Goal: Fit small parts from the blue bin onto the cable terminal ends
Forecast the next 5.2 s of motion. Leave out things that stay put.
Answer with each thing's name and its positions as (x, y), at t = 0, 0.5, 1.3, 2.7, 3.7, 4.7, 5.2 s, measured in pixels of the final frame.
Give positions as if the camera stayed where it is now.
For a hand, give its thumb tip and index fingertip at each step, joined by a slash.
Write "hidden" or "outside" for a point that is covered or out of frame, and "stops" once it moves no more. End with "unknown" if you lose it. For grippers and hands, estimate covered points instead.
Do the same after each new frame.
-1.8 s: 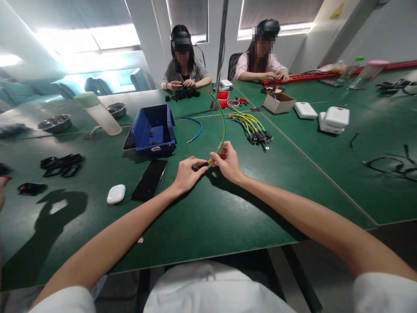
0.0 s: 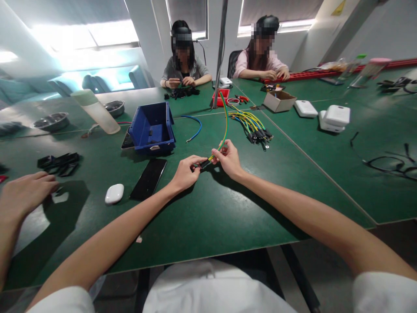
yellow-green cable: (227, 122) (226, 122) (226, 121) (228, 121) (225, 122) (216, 114) (214, 117)
black terminal sleeve: (205, 163) (205, 163) (204, 163) (204, 164) (205, 164) (201, 155) (200, 154)
left hand: (202, 166)/(209, 161) (204, 168)/(211, 160) (201, 169)/(209, 160) (202, 169)/(211, 160) (201, 169)/(211, 159) (205, 167)/(207, 155) (200, 163)/(205, 153)
right hand: (212, 150)/(221, 147) (211, 150)/(221, 148) (211, 151)/(220, 147) (210, 151)/(220, 148) (210, 151)/(220, 148) (197, 137)/(207, 135) (196, 136)/(206, 134)

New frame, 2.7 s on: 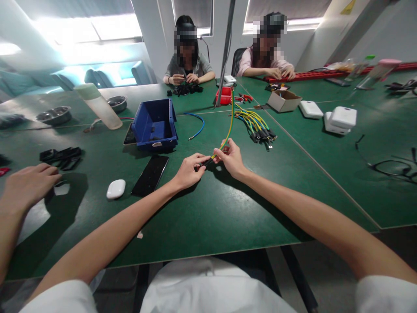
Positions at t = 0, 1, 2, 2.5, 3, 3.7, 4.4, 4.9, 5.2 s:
yellow-green cable: (233, 119) (230, 120) (221, 111) (219, 114) (214, 116) (195, 117) (204, 108) (238, 83) (249, 91)
black terminal sleeve: (207, 162) (208, 162) (205, 153) (203, 152) (202, 154) (202, 156) (209, 147) (237, 126) hidden
left hand: (205, 167)/(214, 158) (204, 167)/(214, 158) (208, 165)/(210, 153) (203, 161)/(209, 151) (203, 158)/(204, 152) (203, 159)/(202, 155) (203, 157)/(201, 155) (204, 160)/(203, 159) (204, 161)/(203, 159)
right hand: (213, 149)/(223, 146) (213, 149)/(223, 147) (201, 134)/(211, 133) (200, 133)/(210, 132) (199, 135)/(207, 134) (200, 140)/(200, 139) (204, 144)/(205, 131) (235, 121)/(239, 109) (243, 123)/(249, 111)

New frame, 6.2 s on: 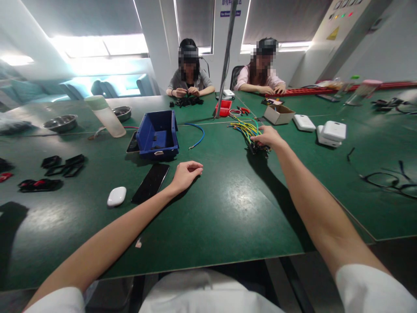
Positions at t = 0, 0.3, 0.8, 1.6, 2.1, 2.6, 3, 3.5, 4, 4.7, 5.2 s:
yellow-green cable: (253, 120) (252, 125) (251, 128) (252, 129) hidden hidden hidden hidden hidden hidden hidden
blue cable: (202, 130) (202, 130) (202, 130) (202, 130) (202, 130) (202, 130) (202, 130) (202, 130) (201, 130) (206, 130) (211, 130)
left hand: (204, 170)/(203, 169) (204, 170)/(203, 169) (204, 170)/(204, 169) (202, 165)/(201, 164) (167, 139)/(168, 135) (172, 145)/(167, 146) (169, 147)/(168, 148) stops
right hand: (251, 140)/(257, 130) (252, 142)/(258, 132) (254, 141)/(259, 132) (254, 143)/(261, 133) (250, 134)/(258, 128) (223, 146)/(228, 146) (210, 141)/(217, 144) (200, 130)/(208, 132) (201, 133)/(206, 131) (205, 131)/(210, 134) (210, 131)/(212, 141)

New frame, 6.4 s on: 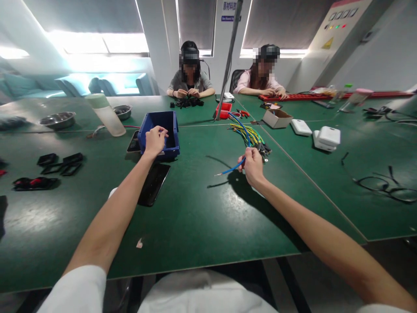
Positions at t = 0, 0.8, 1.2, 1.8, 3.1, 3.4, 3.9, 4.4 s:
blue cable: (248, 139) (250, 140) (251, 142) (249, 141) (251, 143) (250, 146) (248, 152) (244, 158)
black terminal sleeve: (166, 135) (184, 168) (191, 168) (191, 171) (191, 170) (193, 170) stops
left hand: (166, 131)/(168, 132) (183, 164)/(189, 168) (197, 169)/(198, 161) (199, 173)/(199, 169) (197, 173)/(197, 169) (197, 173)/(197, 169) (197, 174)/(198, 170) (198, 175)/(200, 171)
right hand: (247, 146)/(246, 153) (247, 150)/(246, 155) (247, 149)/(246, 155) (235, 154)/(243, 155) (227, 164)/(234, 162) (226, 166)/(233, 163) (226, 168)/(232, 165) (225, 171)/(230, 168)

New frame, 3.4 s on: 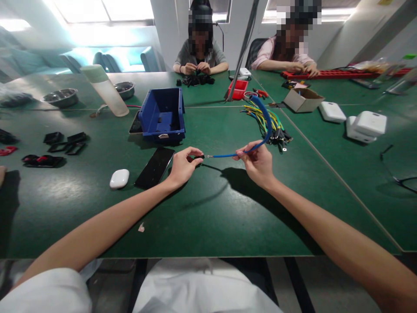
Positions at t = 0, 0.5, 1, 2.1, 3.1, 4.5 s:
blue cable: (270, 130) (266, 138) (260, 145) (260, 133) (261, 134) (245, 143)
black terminal sleeve: (198, 156) (199, 158) (200, 159) (204, 161) (206, 166) (221, 173)
left hand: (203, 160)/(203, 155) (203, 161)/(204, 156) (204, 162)/(206, 158) (207, 164)/(210, 160) (214, 172)/(217, 165) (222, 183)/(224, 169)
right hand: (238, 154)/(246, 151) (237, 156)/(244, 153) (235, 159)/(242, 156) (235, 157)/(241, 154) (242, 147)/(249, 146) (240, 143)/(244, 142)

